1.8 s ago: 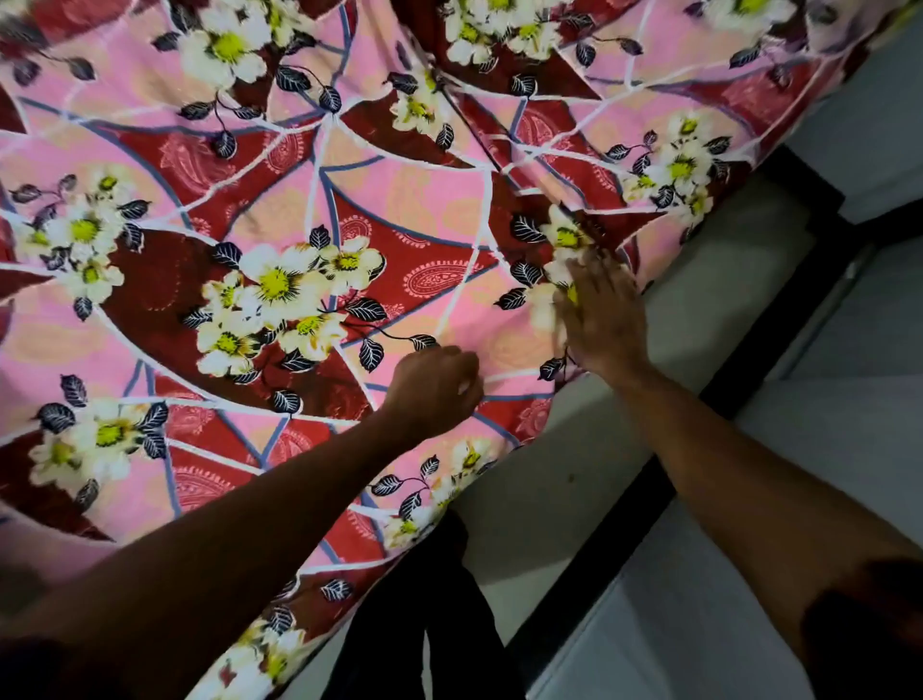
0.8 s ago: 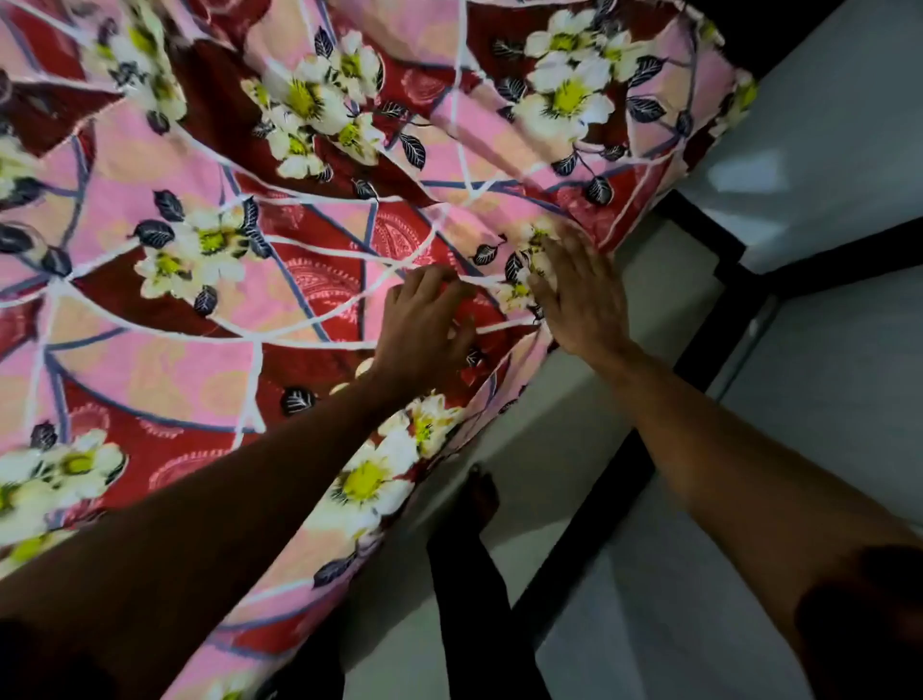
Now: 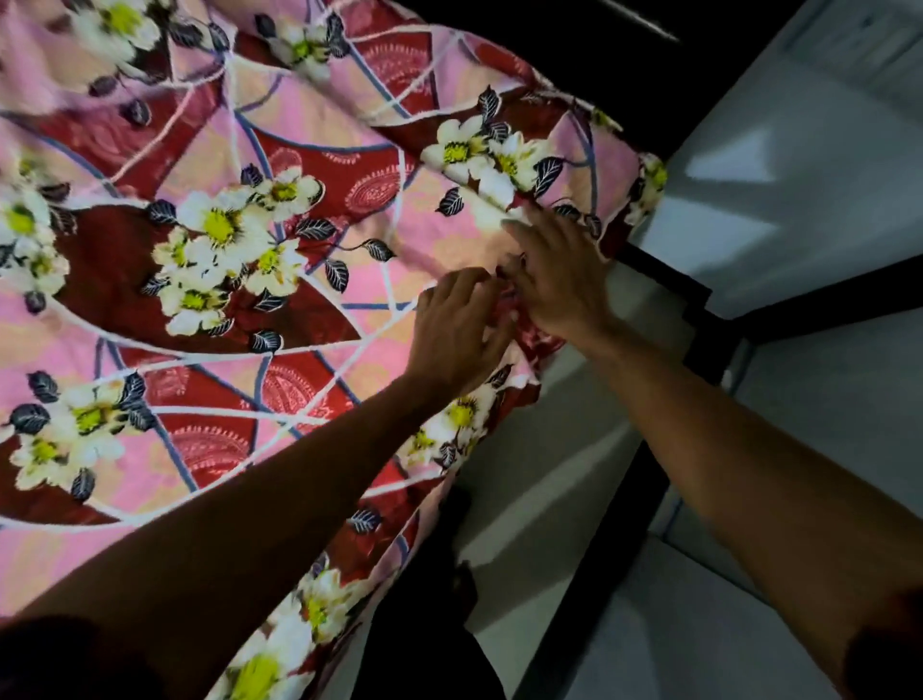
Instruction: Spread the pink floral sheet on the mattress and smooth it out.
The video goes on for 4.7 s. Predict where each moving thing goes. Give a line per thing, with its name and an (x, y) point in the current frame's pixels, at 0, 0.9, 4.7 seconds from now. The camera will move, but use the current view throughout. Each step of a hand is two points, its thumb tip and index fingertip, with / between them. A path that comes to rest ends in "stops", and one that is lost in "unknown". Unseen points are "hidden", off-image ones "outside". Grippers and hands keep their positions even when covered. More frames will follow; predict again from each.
pink floral sheet: (260, 274) (347, 165) (387, 149)
left hand: (508, 315)/(495, 290) (580, 140)/(571, 124) (633, 158)/(618, 148)
right hand: (511, 246)/(517, 219) (599, 138)/(601, 128) (626, 177)/(609, 187)

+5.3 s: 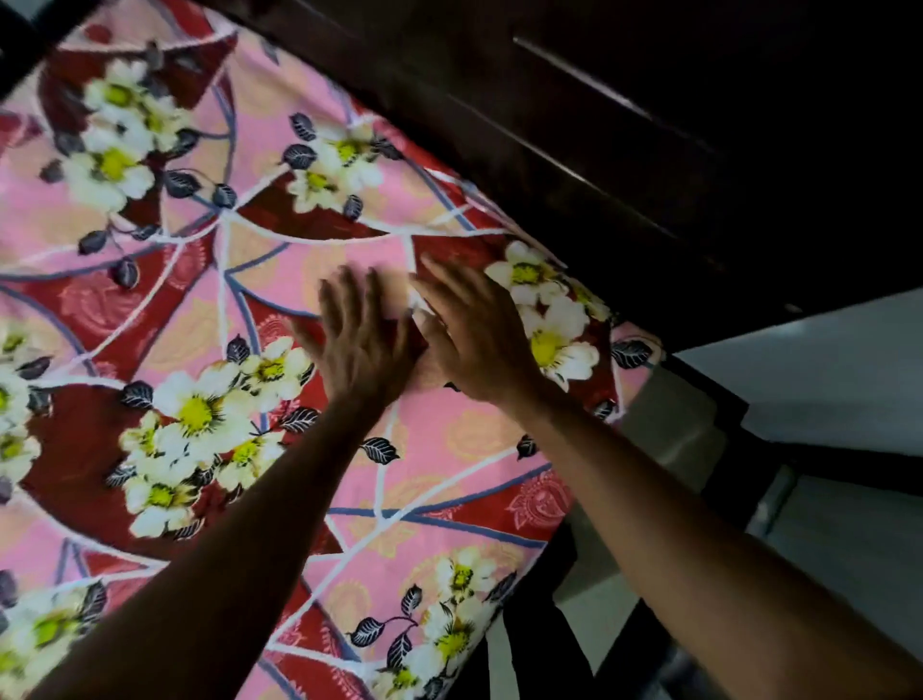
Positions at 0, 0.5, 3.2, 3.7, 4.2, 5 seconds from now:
pink floral sheet: (245, 375) (194, 392) hidden (193, 236) (207, 246) (93, 383)
left hand: (406, 313)/(365, 271) (440, 303)/(410, 259) unknown
right hand: (424, 308)/(416, 279) (421, 208)/(429, 179) unknown

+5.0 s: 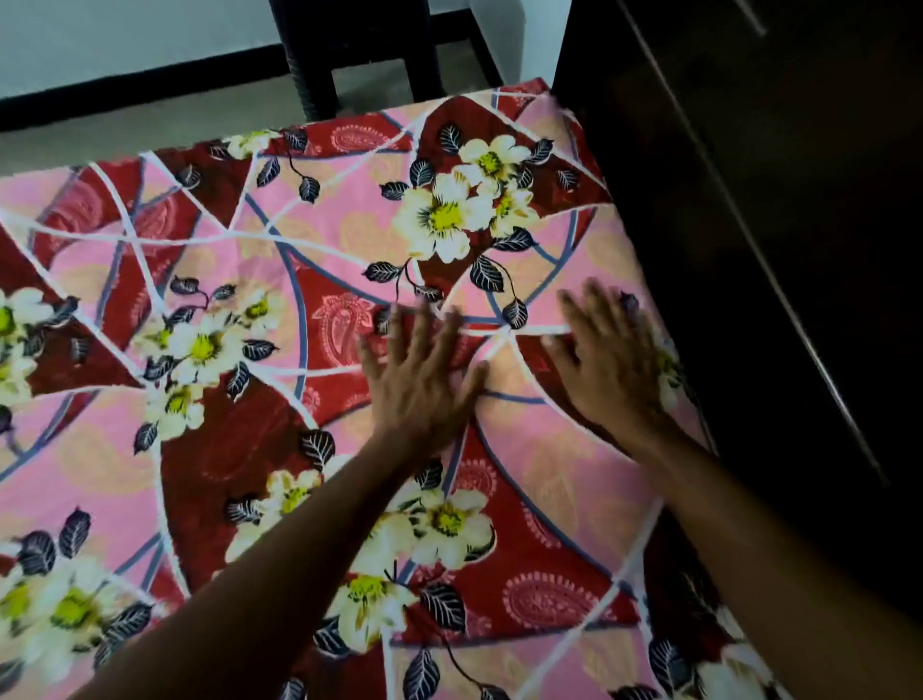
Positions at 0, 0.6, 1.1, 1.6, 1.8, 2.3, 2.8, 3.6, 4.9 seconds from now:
pink floral sheet: (288, 404) (297, 511) (329, 538) (363, 583) (334, 594) (206, 617) (17, 690) outside outside
left hand: (482, 360)/(452, 306) (558, 642)/(537, 565) outside outside outside/(409, 655) outside/(245, 663) outside outside outside
right hand: (551, 337)/(568, 296) (572, 489)/(579, 435) (580, 653)/(587, 580) outside/(672, 676) outside/(473, 623) outside outside/(141, 622) outside outside

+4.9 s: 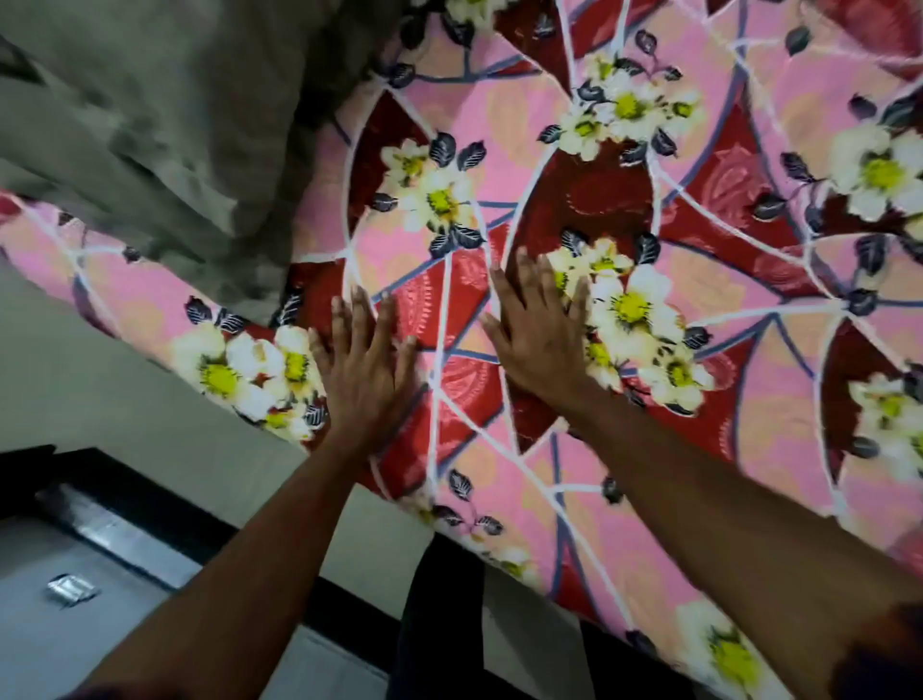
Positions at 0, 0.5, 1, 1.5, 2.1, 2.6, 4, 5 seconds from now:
pink floral sheet: (635, 303) (532, 270) (660, 231) (658, 182) (642, 154) (634, 147) (715, 236) (740, 239)
left hand: (407, 342)/(382, 298) (334, 371)/(309, 327) (476, 169)/(467, 127) (556, 22)/outside outside outside (781, 76)/(775, 24) (823, 48)/outside
right hand: (488, 316)/(501, 272) (356, 353)/(356, 307) (513, 158)/(532, 113) (577, 19)/outside outside outside outside (916, 72)/outside

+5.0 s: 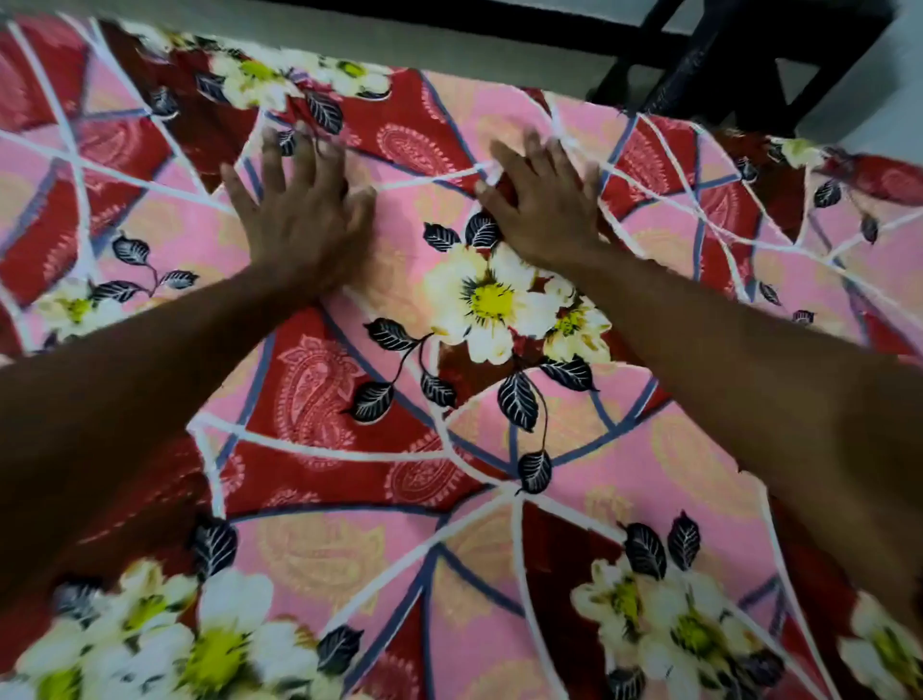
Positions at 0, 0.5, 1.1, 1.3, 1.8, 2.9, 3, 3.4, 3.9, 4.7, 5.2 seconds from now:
pink floral sheet: (418, 404) (494, 414) (516, 425) (513, 424) (535, 412) (692, 410) (698, 414) (683, 420) (734, 425) (802, 425) (794, 424)
left hand: (368, 193)/(330, 144) (530, 234)/(489, 179) (614, 231)/(589, 181) (610, 227)/(582, 176) (610, 225)/(581, 173) (771, 241)/(735, 193) (773, 241)/(738, 192) (772, 243)/(737, 193) outside/(896, 196) outside outside
right hand: (484, 185)/(499, 147) (579, 221)/(583, 177) (607, 190)/(606, 145) (619, 172)/(621, 131) (662, 230)/(662, 178) (824, 203)/(818, 166) (805, 254)/(792, 210) (867, 211)/(869, 169) (906, 256)/(892, 220) outside outside

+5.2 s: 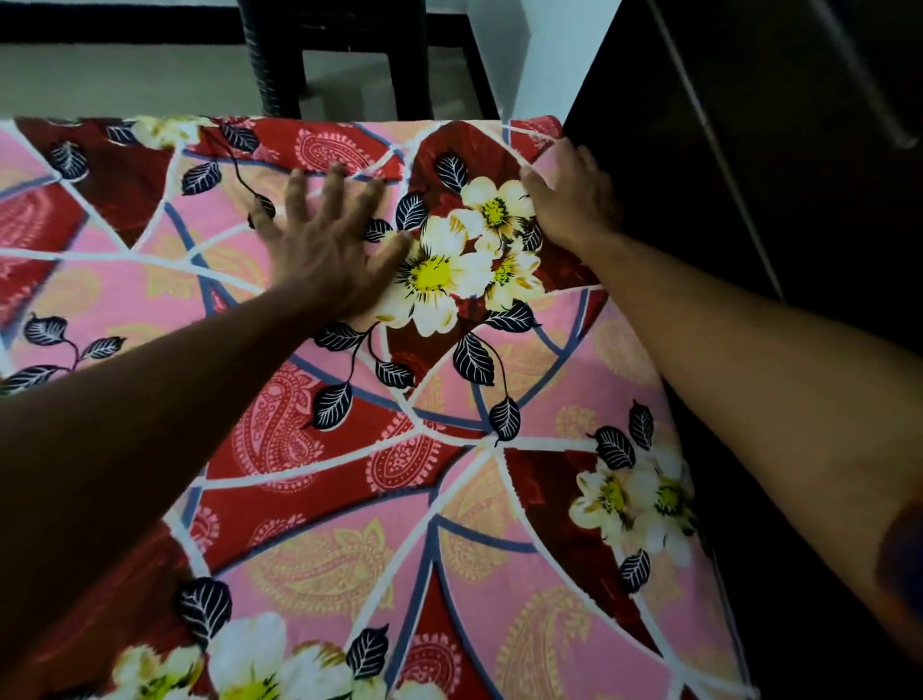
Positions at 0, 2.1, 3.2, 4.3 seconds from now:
pink floral sheet: (317, 447) (93, 651) (222, 419) (222, 419)
left hand: (411, 229)/(374, 172) (162, 598)/(157, 482) unknown
right hand: (524, 168)/(563, 137) (241, 548)/(279, 479) outside unknown

